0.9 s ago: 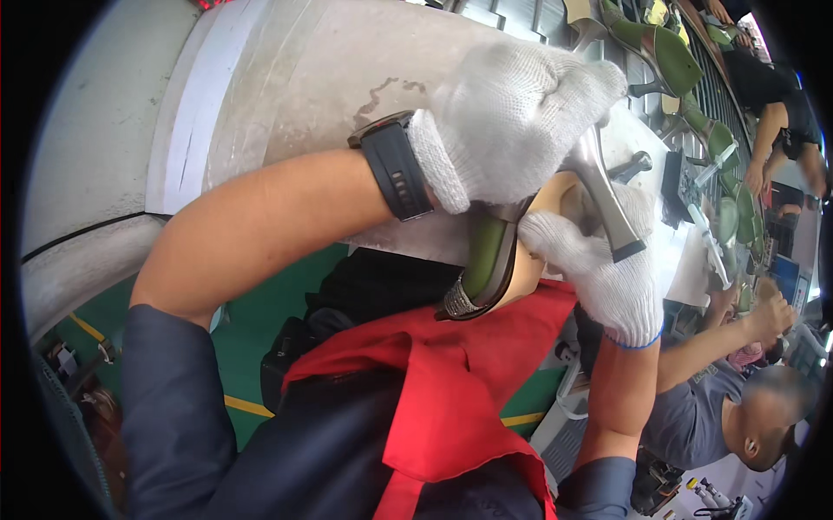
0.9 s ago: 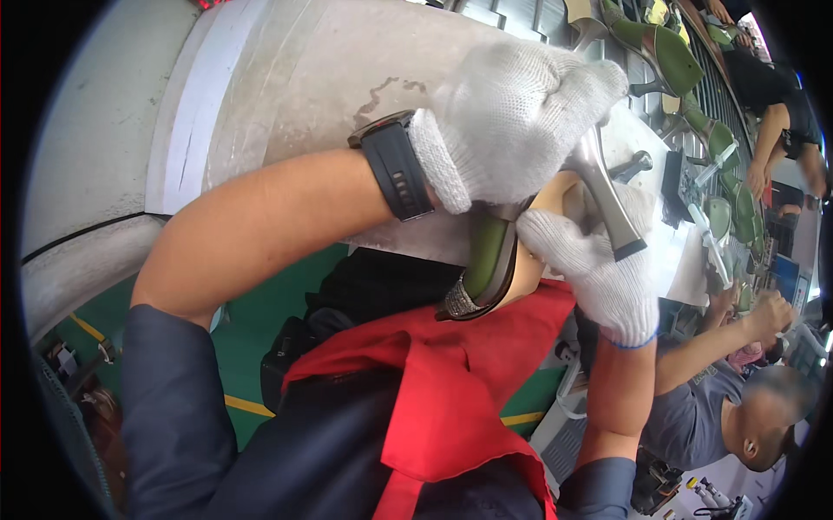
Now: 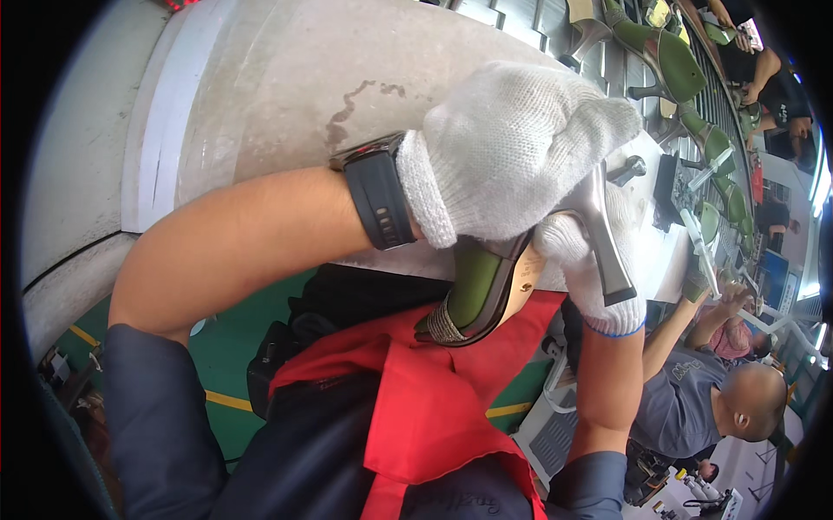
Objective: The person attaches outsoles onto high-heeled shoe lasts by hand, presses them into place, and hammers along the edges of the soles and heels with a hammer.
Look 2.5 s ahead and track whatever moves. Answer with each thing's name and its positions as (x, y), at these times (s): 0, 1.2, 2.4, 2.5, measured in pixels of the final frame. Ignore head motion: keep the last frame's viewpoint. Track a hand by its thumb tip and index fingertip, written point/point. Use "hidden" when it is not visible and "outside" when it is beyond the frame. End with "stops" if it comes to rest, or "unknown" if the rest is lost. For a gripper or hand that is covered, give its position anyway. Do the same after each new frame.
silver high-heeled shoe on green last: (523, 234) (477, 240) (481, 239) (486, 243)
left hand: (616, 118)/(614, 129) (433, 297)/(447, 218) (444, 280)/(473, 223) (442, 278)/(474, 220)
right hand: (522, 223)/(548, 173) (517, 256)/(560, 170) (488, 252)/(519, 173) (491, 251)/(532, 168)

